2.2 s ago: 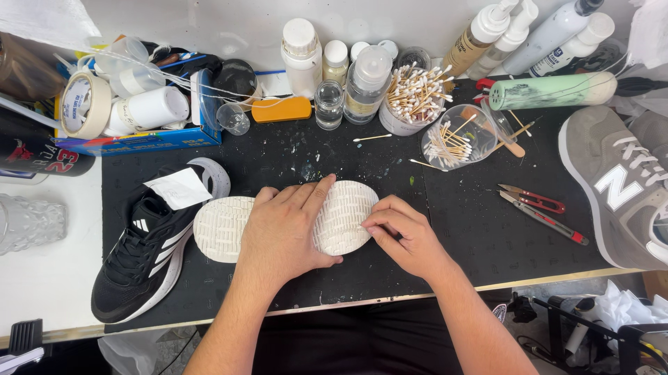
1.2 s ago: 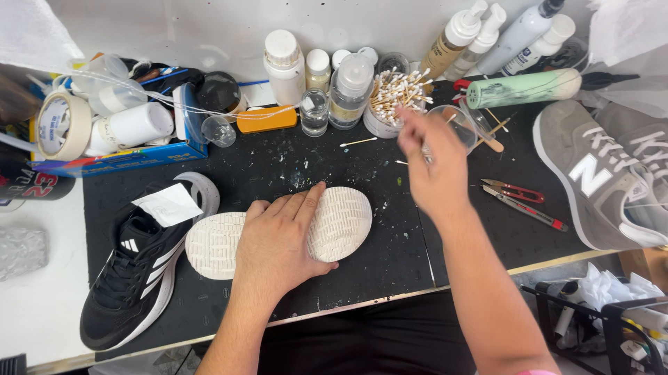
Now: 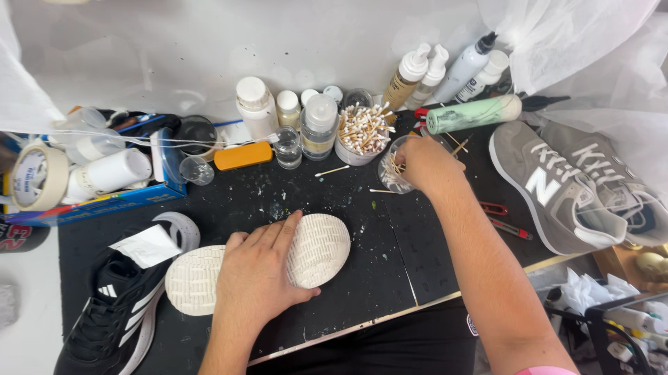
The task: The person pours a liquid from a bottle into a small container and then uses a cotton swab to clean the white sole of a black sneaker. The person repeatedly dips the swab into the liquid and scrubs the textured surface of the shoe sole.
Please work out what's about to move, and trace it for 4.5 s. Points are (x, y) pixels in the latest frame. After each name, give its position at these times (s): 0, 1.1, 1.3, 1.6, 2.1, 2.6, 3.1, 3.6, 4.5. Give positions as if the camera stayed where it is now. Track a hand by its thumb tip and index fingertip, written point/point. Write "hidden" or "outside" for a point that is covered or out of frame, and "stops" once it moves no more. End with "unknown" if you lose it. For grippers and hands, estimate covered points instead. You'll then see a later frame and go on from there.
bunch of cotton swabs: (396, 169) (390, 159) (397, 158) (391, 182) (356, 197) (354, 205) (340, 208) stops
wooden cotton swab: hidden hidden hidden hidden hidden hidden (352, 178) (300, 132) (308, 187)
left hand: (312, 299)/(297, 206) (311, 300)/(289, 210) (310, 299)/(292, 205) (311, 303)/(293, 207) (310, 300)/(294, 205) (311, 301)/(293, 207) (310, 299)/(290, 206) (312, 299)/(289, 211) (206, 134)/(202, 124)
right hand: (408, 176)/(396, 164) (405, 161)/(401, 150) (409, 158)/(409, 144) (397, 189)/(395, 176) (369, 203)/(362, 195) (365, 207)/(361, 190) (343, 180)/(346, 175) (291, 134)/(295, 134) (317, 196)/(321, 195)

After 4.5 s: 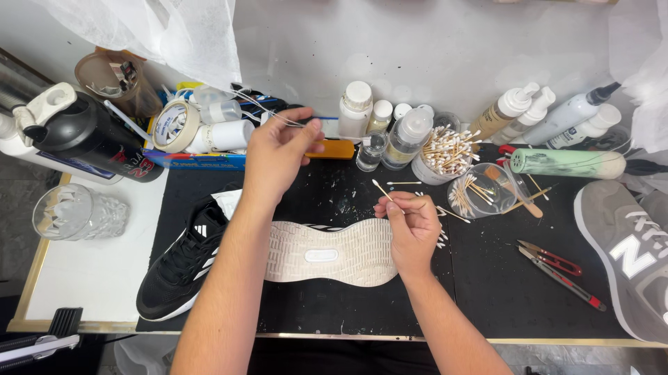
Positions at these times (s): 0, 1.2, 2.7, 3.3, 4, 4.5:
wooden cotton swab: (385, 193) (392, 186) (406, 240) (390, 259) (392, 256) (392, 251)
thin white cable: (273, 114) (172, 76) (253, 111) stops
left hand: (314, 123)/(310, 114) (167, 71)/(166, 69) (361, 287)/(346, 206) (372, 285)/(357, 197) stops
right hand: (391, 204)/(396, 204) (398, 199)/(402, 200) (413, 249)/(406, 239) (392, 269)/(389, 256) (391, 265)/(389, 255) (392, 260)/(388, 252)

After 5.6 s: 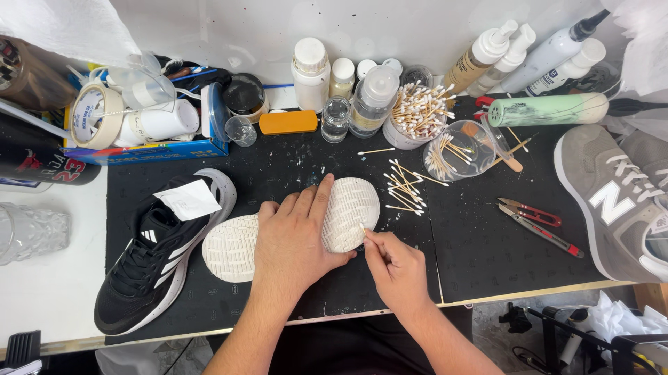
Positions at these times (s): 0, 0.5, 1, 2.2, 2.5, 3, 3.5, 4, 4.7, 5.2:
right hand: (367, 241)/(363, 232) (366, 237)/(363, 230) (366, 239)/(361, 231) (362, 242)/(359, 235) (363, 243)/(361, 237) (364, 236)/(362, 229) (362, 252)/(360, 245) (367, 246)/(362, 232) (361, 241)/(355, 219) (362, 242)/(358, 221)

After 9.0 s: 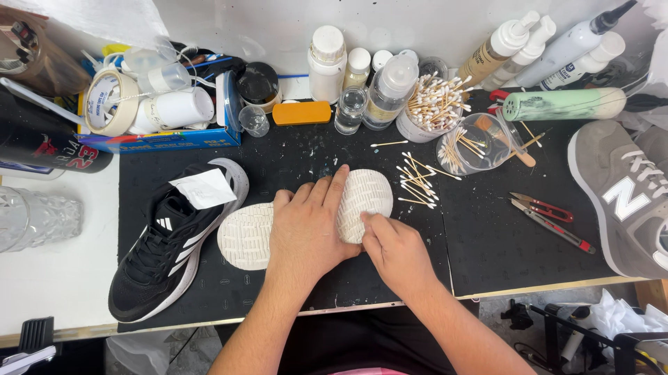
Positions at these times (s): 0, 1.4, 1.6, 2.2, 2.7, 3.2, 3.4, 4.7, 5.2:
wooden cotton swab: hidden (393, 149) (401, 219) (385, 231) (385, 228) (384, 235) (382, 235) stops
right hand: (366, 230)/(365, 218) (396, 152)/(397, 149) (399, 220)/(405, 220) (380, 230)/(393, 237) (380, 228)/(395, 239) (379, 231)/(393, 244) (378, 233)/(393, 246) (371, 234)/(385, 247) (372, 234)/(386, 249)

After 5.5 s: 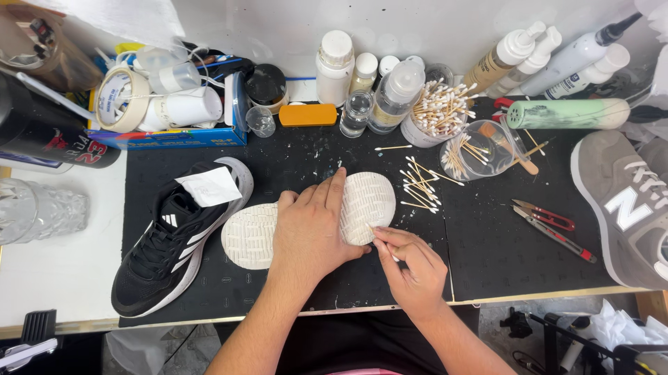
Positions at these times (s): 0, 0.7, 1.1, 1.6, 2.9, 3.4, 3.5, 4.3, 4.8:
wooden cotton swab: (384, 243) (380, 243) (378, 239) (379, 240) (375, 239) (454, 213) (444, 214) (397, 226) (394, 242)
left hand: (364, 257)/(338, 167) (363, 254)/(338, 167) (364, 255)/(339, 168) (364, 260)/(337, 168) (346, 255)/(329, 179) (338, 265)/(329, 187) (337, 267)/(325, 188) (335, 265)/(331, 188) (343, 263)/(333, 186)
right hand: (378, 238)/(391, 252) (372, 238)/(385, 251) (373, 236)/(383, 247) (374, 237)/(387, 250) (369, 235)/(381, 247) (457, 220)/(455, 224) (451, 220)/(446, 223) (399, 231)/(400, 220) (395, 249)/(395, 239)

